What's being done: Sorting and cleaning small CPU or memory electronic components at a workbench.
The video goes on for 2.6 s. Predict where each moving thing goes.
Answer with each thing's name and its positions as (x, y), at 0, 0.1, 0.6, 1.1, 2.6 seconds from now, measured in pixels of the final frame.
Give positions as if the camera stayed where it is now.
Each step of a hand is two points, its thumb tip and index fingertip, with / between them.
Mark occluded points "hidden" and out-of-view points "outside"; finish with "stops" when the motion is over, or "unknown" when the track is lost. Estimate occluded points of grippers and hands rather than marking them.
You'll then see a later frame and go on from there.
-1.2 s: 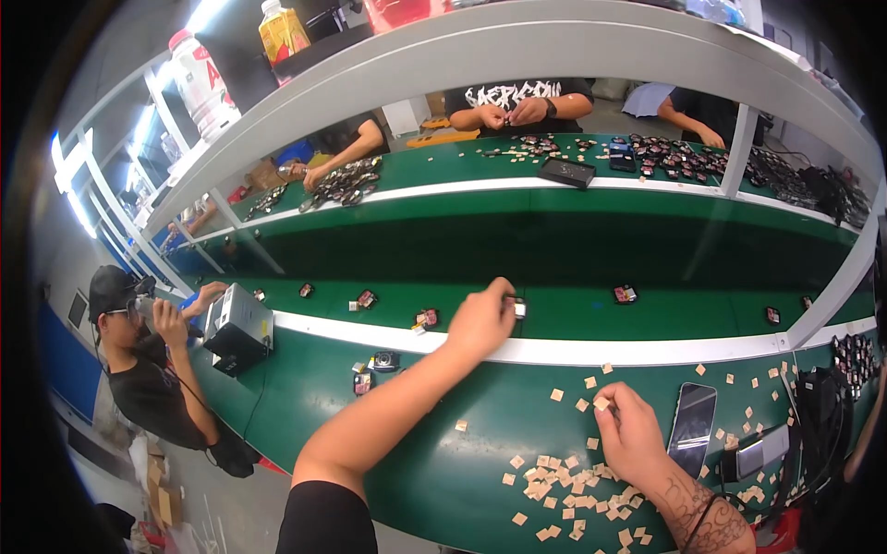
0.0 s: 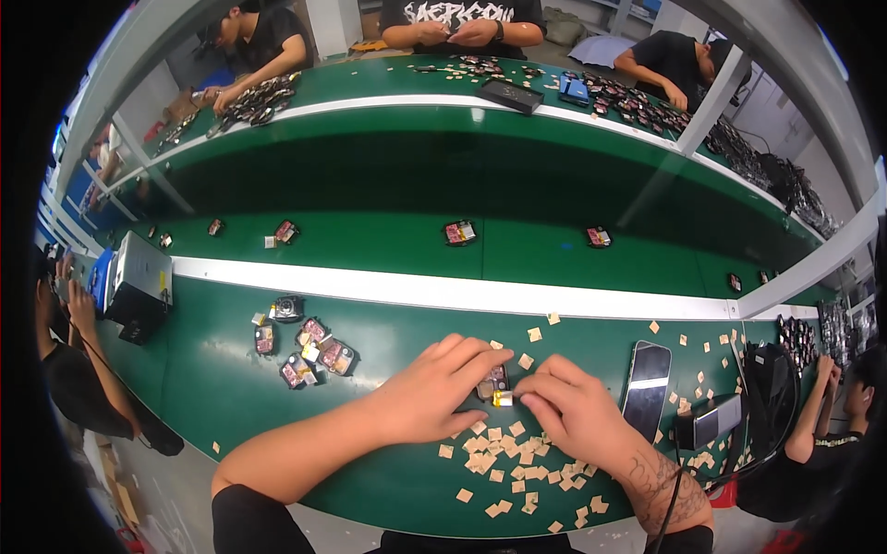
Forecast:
small black electronic module with white and yellow battery: (495, 386) (492, 394) (493, 400) (498, 402) (497, 408)
left hand: (485, 418)/(507, 355) (481, 419)/(508, 366) (476, 424)/(499, 404) (484, 424)/(492, 403) (483, 429)/(493, 414)
right hand: (527, 401)/(520, 389) (519, 418)/(532, 411) (522, 432)/(521, 423) (533, 429)/(522, 404) (523, 417)/(511, 396)

